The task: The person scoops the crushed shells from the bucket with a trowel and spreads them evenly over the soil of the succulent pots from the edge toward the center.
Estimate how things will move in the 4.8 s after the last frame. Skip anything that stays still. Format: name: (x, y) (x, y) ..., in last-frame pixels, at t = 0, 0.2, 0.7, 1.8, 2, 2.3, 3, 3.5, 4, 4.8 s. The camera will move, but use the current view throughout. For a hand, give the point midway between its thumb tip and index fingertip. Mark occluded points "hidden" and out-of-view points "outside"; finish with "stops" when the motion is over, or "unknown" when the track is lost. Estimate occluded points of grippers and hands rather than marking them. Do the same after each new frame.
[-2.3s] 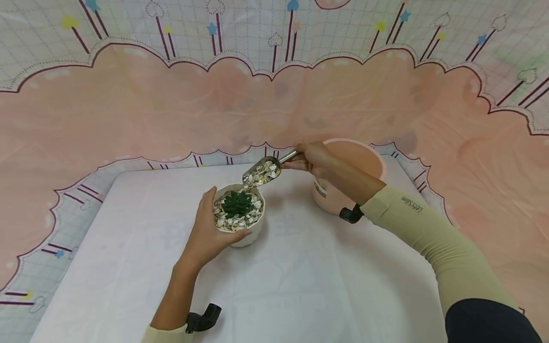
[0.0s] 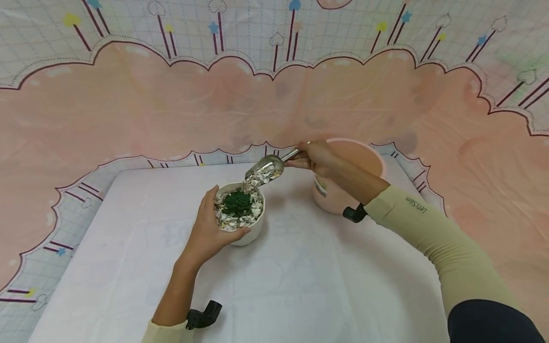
metal scoop trowel: (269, 169) (272, 171) (271, 171) (268, 169) (267, 169) (266, 169) (273, 168) (271, 168) (266, 166) (254, 170)
right hand: (288, 147) (290, 148) (289, 149) (286, 147) (285, 147) (284, 147) (291, 146) (289, 145) (284, 143) (272, 144)

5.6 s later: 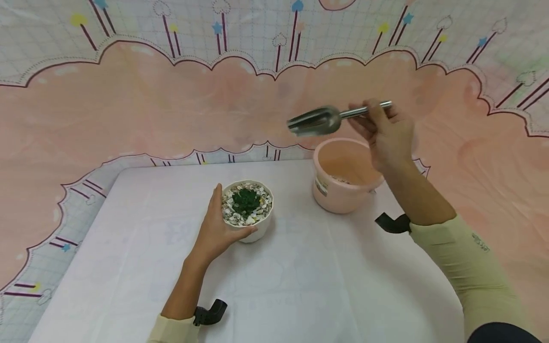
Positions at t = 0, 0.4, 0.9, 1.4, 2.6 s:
metal scoop trowel: (322, 121) (362, 129) (346, 169) (342, 177) hidden
right hand: (360, 102) (388, 100) (343, 137) (333, 151) unknown

